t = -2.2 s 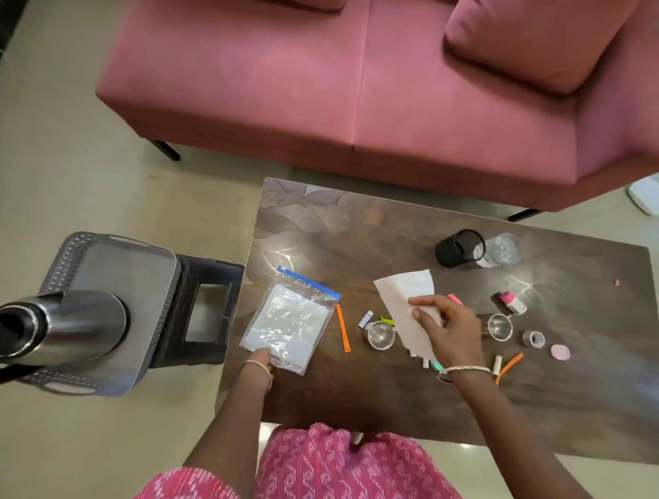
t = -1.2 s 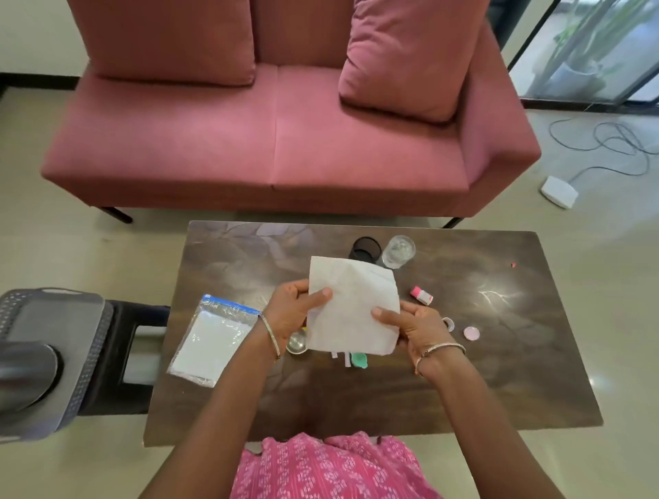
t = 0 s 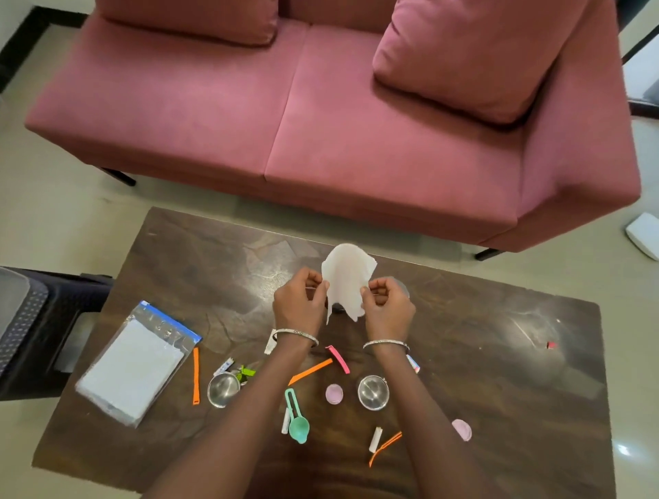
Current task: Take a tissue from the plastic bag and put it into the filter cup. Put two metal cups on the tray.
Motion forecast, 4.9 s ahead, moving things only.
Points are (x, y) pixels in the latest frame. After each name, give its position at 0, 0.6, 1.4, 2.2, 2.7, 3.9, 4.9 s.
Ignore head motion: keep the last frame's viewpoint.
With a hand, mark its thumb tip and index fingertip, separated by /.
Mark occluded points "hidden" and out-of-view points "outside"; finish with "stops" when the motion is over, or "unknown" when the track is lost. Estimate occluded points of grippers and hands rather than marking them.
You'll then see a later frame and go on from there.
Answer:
white tissue: (347, 276) (344, 268) (347, 280) (325, 270) stops
small steel cup: (223, 390) (223, 390) (223, 390) (223, 390) (223, 390) (223, 390) (210, 385)
left hand: (325, 281)/(323, 283) (327, 279)/(322, 278) (329, 297)/(318, 286) (308, 285)/(304, 274) (311, 284)/(306, 270) (221, 369)/(220, 365) (218, 411)/(207, 371)
right hand: (365, 287)/(368, 289) (358, 281)/(361, 284) (357, 296)/(364, 294) (341, 285)/(349, 284) (404, 313)/(410, 303) (309, 370)/(300, 362) (344, 423)/(342, 412)

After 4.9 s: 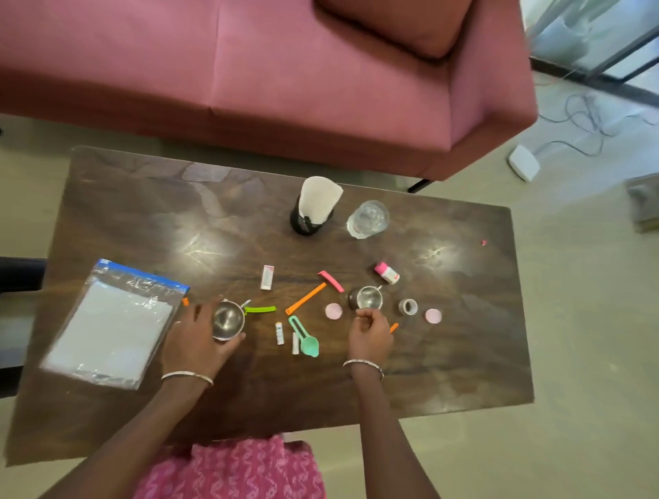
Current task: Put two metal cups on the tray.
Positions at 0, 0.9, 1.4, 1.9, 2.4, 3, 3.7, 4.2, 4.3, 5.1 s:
small steel cup: (228, 320) (280, 321) (198, 373) outside outside outside outside outside outside outside
small steel cup: (368, 299) (371, 302) (282, 352) (18, 464) outside outside outside stops
left hand: (242, 340)/(221, 308) (297, 336)/(272, 305) (226, 394)/(190, 359) outside outside outside outside outside outside outside
right hand: (360, 322)/(357, 315) (359, 314)/(377, 288) (270, 375)/(285, 331) outside/(27, 426) outside outside outside outside outside outside

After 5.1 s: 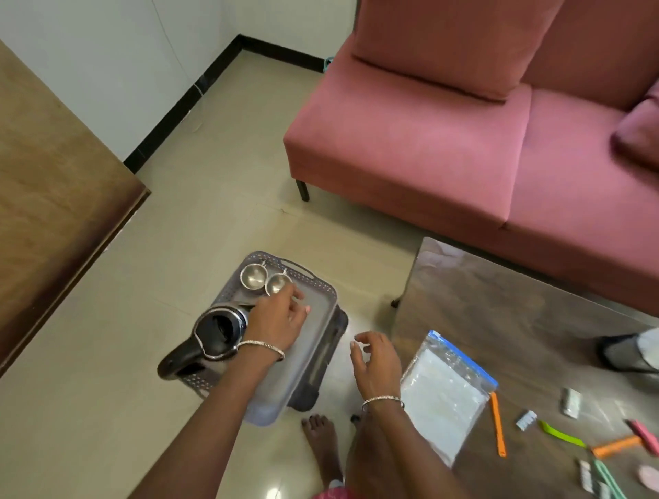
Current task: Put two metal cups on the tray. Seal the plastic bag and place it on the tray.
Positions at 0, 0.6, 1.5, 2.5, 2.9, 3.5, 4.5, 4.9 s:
zip bag of tissues with blue seal: (446, 396) (446, 396) (431, 401) (470, 440) outside outside (369, 471) (323, 367)
left hand: (305, 307)/(299, 298) (411, 419)/(411, 420) (428, 342)/(427, 339) (463, 459)/(471, 464) outside outside outside/(313, 436) (268, 373)/(264, 341)
right hand: (354, 343)/(354, 341) (493, 461)/(489, 459) (458, 357)/(466, 358) (472, 462)/(466, 455) outside outside outside/(432, 469) (363, 362)/(365, 339)

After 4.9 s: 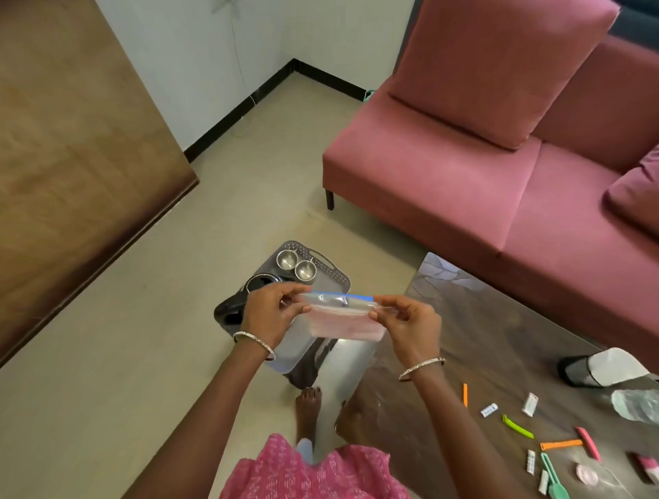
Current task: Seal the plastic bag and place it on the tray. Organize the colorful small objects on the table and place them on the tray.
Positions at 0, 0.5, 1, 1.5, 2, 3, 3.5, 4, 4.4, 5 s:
zip bag of tissues with blue seal: (342, 317) (324, 276) (294, 276) (290, 275) (297, 268) stops
orange bag clip: (464, 395) (464, 395) (464, 395) (464, 395) (464, 395) (464, 395) (464, 395) (464, 395) (464, 395) (476, 421)
left hand: (309, 308)/(309, 288) (293, 243)/(295, 239) (271, 243)/(278, 243) (268, 239)/(278, 235) (268, 243)/(277, 232) (487, 459)/(498, 460) (516, 486)/(527, 489) (487, 437)/(494, 431) (472, 415)/(476, 413) (468, 420)/(477, 413)
right hand: (370, 312)/(374, 297) (348, 259)/(348, 261) (316, 267)/(315, 270) (311, 269)/(313, 268) (315, 280)/(328, 261) outside outside outside/(593, 492) (587, 461)/(574, 440) (572, 448)/(565, 437)

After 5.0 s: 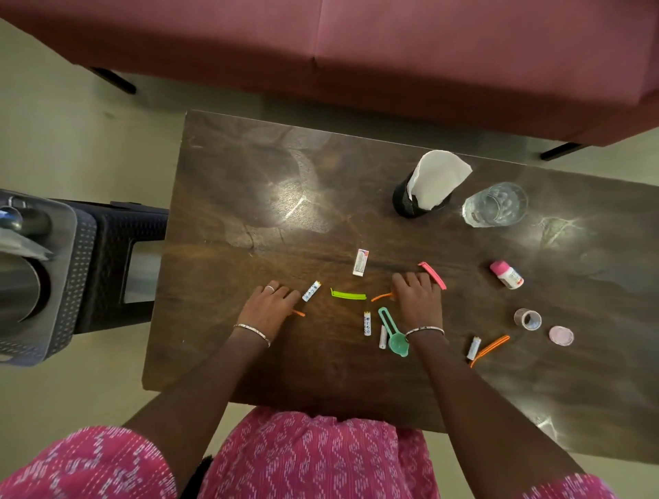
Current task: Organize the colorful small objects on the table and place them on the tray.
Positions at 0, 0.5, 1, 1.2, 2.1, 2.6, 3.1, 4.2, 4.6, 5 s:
orange bag clip: (295, 312) (297, 348) (202, 466) (144, 485) outside (46, 253) (55, 231) (74, 242) stops
orange bag clip: (385, 296) (353, 335) (209, 486) (143, 497) outside (46, 254) (57, 231) (77, 242) stops
left hand: (282, 316)/(287, 306) (296, 344)/(294, 333) (181, 474)/(194, 457) (115, 495)/(130, 473) outside (21, 263)/(39, 259) (55, 250)/(36, 253) (54, 262)/(67, 255) (54, 307)/(64, 300) (195, 343)/(207, 343)
right hand: (403, 295)/(398, 285) (349, 347)/(356, 347) (192, 492)/(201, 479) outside outside (31, 256)/(32, 256) (50, 241)/(56, 243) (126, 287)/(118, 283) (145, 322)/(130, 318) (263, 357)/(254, 351)

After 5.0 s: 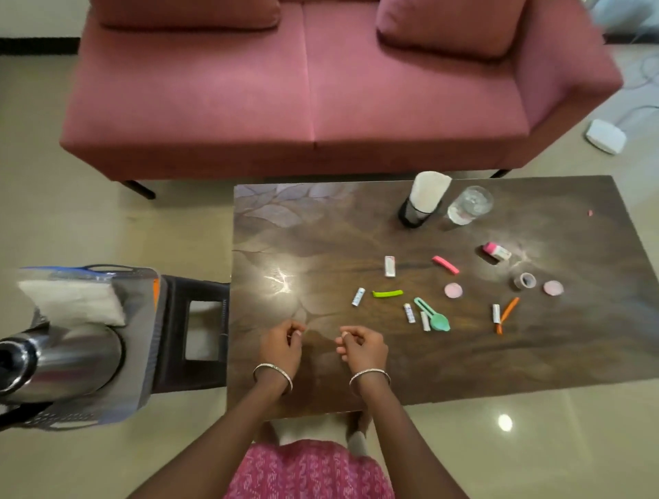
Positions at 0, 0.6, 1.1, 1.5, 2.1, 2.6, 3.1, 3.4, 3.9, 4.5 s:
orange bag clip: (508, 313) (508, 313) (508, 313) (508, 315) (501, 322) (402, 315) (270, 341) (190, 342) (136, 302) (148, 287)
mint green measuring scoop: (433, 316) (433, 316) (433, 316) (438, 322) (446, 310) (359, 339) (225, 369) (141, 362) (126, 322) (141, 301)
left hand: (295, 335)/(305, 333) (432, 331)/(444, 331) (446, 334)/(443, 311) (444, 332)/(442, 318) (454, 292)/(450, 294) (358, 313)/(370, 320) (218, 369)/(228, 351) (134, 358)/(141, 346) (130, 335)/(128, 322) (131, 309)/(133, 306)
right hand: (348, 338)/(340, 334) (505, 341)/(499, 335) (514, 306)/(512, 312) (510, 307)/(511, 313) (506, 313)/(517, 307) (408, 328)/(409, 323) (268, 344)/(271, 350) (186, 352)/(193, 347) (135, 308)/(137, 306) (146, 297)/(151, 299)

